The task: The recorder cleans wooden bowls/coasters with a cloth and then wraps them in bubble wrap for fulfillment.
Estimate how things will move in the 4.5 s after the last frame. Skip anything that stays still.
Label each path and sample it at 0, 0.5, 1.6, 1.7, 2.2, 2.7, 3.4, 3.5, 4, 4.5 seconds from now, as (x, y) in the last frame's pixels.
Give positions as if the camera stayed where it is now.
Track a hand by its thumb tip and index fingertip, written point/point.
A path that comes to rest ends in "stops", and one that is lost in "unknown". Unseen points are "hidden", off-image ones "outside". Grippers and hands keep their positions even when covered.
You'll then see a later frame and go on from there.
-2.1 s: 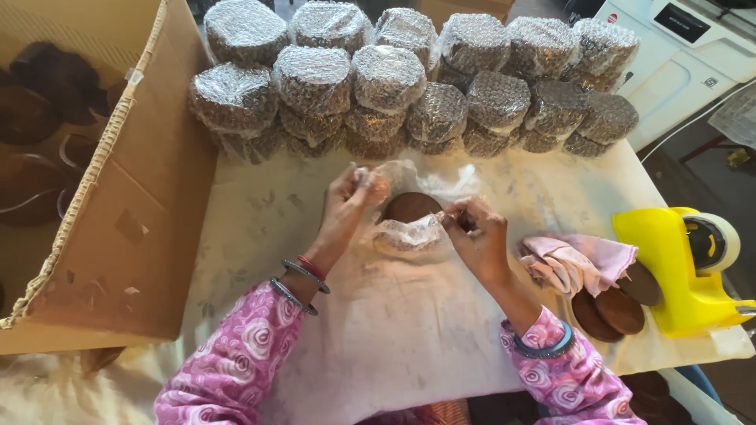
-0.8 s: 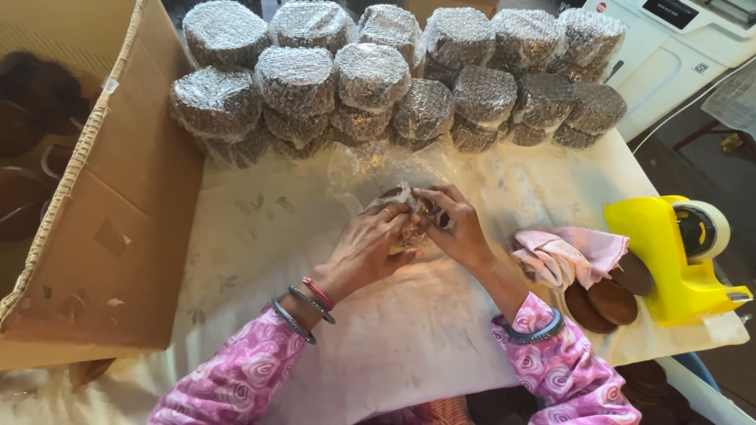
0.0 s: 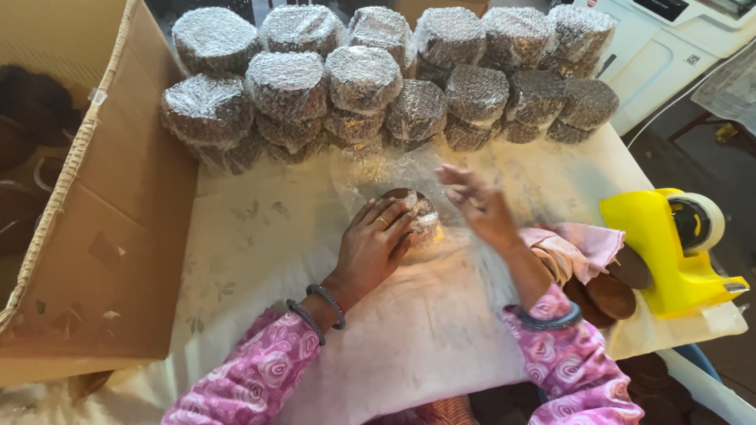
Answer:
left hand: (411, 238)/(411, 214) (413, 239)/(410, 216) (415, 224)/(405, 218) (414, 223)/(403, 211) (400, 222)/(404, 201) (403, 222)/(403, 211) (409, 236)/(405, 216) (407, 236)/(404, 215) (407, 235)/(401, 211) (406, 237)/(404, 194)
right hand: (449, 196)/(439, 176) (462, 245)/(460, 226) (439, 202)/(437, 197) (433, 205)/(431, 198) (446, 192)/(439, 184) (454, 185)/(454, 174) (442, 202)/(427, 177) (459, 192)/(446, 170) (442, 216)/(427, 194) (413, 219)/(406, 204)

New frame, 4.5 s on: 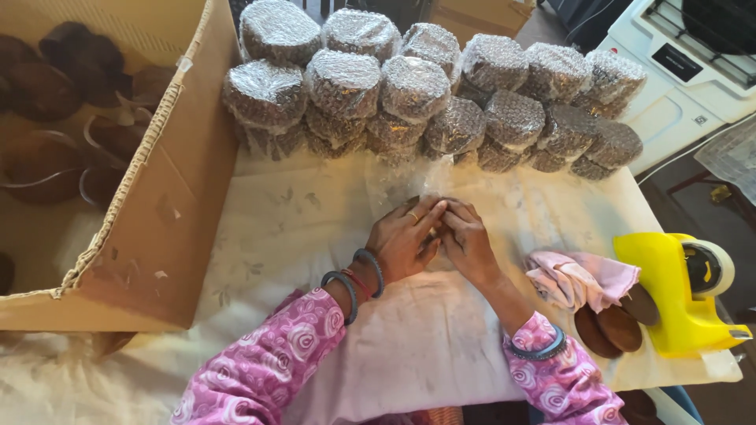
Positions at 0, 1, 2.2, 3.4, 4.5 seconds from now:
clear bubble wrap sheet: (418, 197) (420, 203) (418, 213) (424, 207) (427, 208)
left hand: (434, 242)/(439, 199) (438, 244)/(437, 220) (411, 215)/(408, 200) (425, 220)/(421, 218) (431, 253)/(428, 220)
right hand: (440, 226)/(435, 210) (446, 202)/(448, 194) (436, 230)/(429, 211) (434, 236)/(429, 218) (440, 202)/(440, 181)

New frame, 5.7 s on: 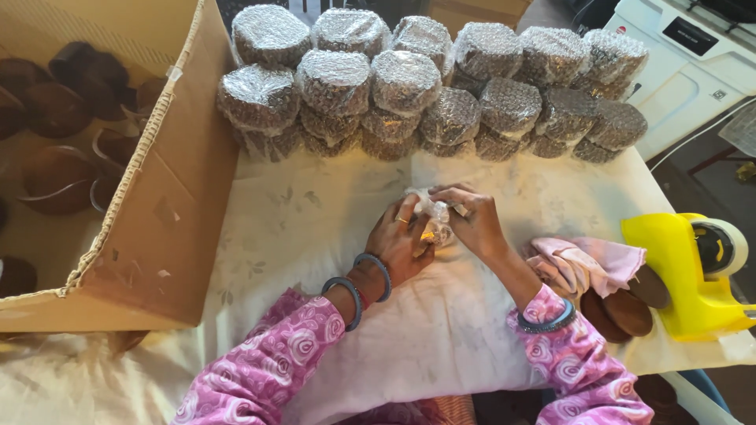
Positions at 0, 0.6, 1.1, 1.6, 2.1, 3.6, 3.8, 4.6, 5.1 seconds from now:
left hand: (430, 247)/(427, 215) (430, 249)/(429, 213) (430, 249)/(431, 214) (430, 250)/(429, 215) (428, 248)/(425, 221) (431, 251)/(432, 212) (429, 252)/(433, 212) (430, 247)/(445, 217) (427, 238)/(432, 200)
right hand: (447, 209)/(432, 196) (467, 205)/(458, 184) (439, 203)/(440, 198) (428, 200)/(413, 159) (446, 224)/(433, 207) (444, 236)/(441, 214) (447, 225)/(445, 218) (468, 239)/(463, 233) (445, 231)/(457, 203)

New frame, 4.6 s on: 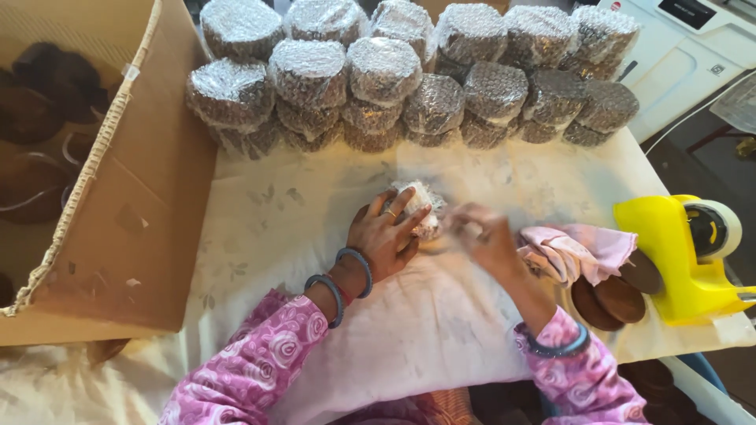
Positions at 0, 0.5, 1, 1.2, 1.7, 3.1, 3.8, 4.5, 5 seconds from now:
left hand: (414, 240)/(428, 208) (410, 231)/(413, 192) (408, 217)/(386, 185) (417, 225)/(386, 185) (396, 207)/(391, 186) (430, 250)/(440, 217) (429, 249)/(440, 215) (433, 251)/(442, 214) (430, 256)/(441, 212)
right hand: (452, 230)/(447, 224) (430, 222)/(443, 193) (431, 228)/(448, 194) (442, 219)/(454, 187) (445, 214)/(442, 198) (453, 210)/(443, 199) (454, 212)/(452, 199) (452, 213)/(448, 202) (449, 211)/(446, 204)

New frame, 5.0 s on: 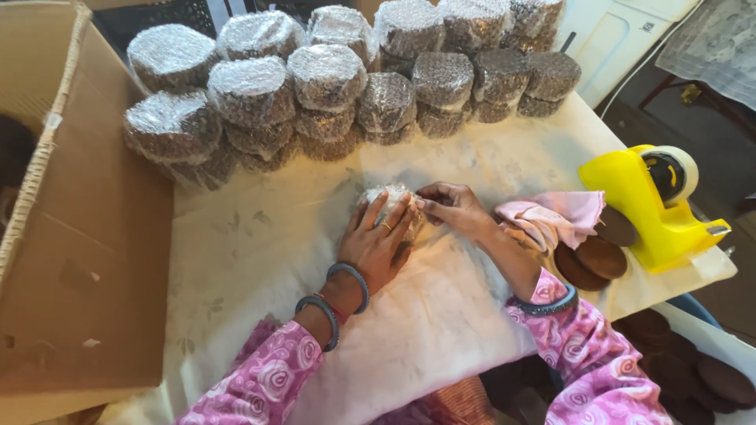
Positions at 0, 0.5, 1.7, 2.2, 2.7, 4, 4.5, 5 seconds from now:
strip of clear tape: hidden hidden hidden (680, 217) (676, 215) (693, 210) (696, 248) (598, 232)
left hand: (409, 250)/(412, 205) (407, 251)/(412, 206) (397, 239)/(404, 206) stops
right hand: (420, 203)/(417, 196) (419, 204)/(414, 204) (667, 212)/(676, 205) (695, 215)/(690, 215) (686, 217)/(679, 217) (716, 223)/(713, 227) (701, 250)/(698, 251) (706, 281)/(709, 284)

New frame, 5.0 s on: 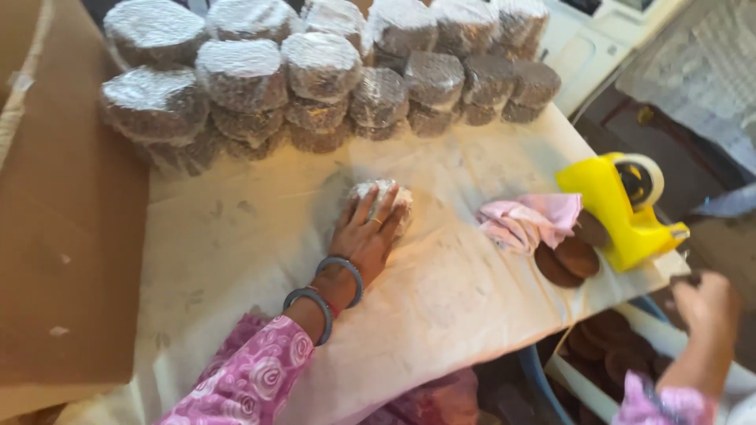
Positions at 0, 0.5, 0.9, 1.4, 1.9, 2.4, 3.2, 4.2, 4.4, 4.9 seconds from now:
round dark wooden coaster set: (382, 208) (382, 208) (377, 203) (374, 201) (376, 202) (380, 203) (368, 185) (382, 203) stops
clear bubble wrap sheet: (382, 205) (382, 205) (376, 199) (374, 198) (376, 200) (380, 201) (368, 183) (382, 203) stops
strip of clear tape: (578, 234) (485, 215) (405, 200) (404, 201) (403, 206) (405, 208) hidden hidden hidden hidden
left hand: (387, 235)/(403, 200) (387, 237)/(402, 200) (390, 243)/(398, 199) (397, 246)/(396, 207) (391, 243)/(393, 208) (390, 242)/(394, 208) (359, 204)/(350, 161) (344, 181)/(364, 182) (352, 186)/(364, 181) (352, 188)/(354, 184)
right hand: (674, 282)/(676, 285) (430, 197)/(433, 204) (406, 191)/(408, 200) (405, 195)/(408, 201) (408, 197)/(408, 192) (411, 199)/(414, 203) (428, 175)/(406, 175) (410, 183)/(396, 185) (411, 184)/(400, 183) (405, 192)/(395, 195)

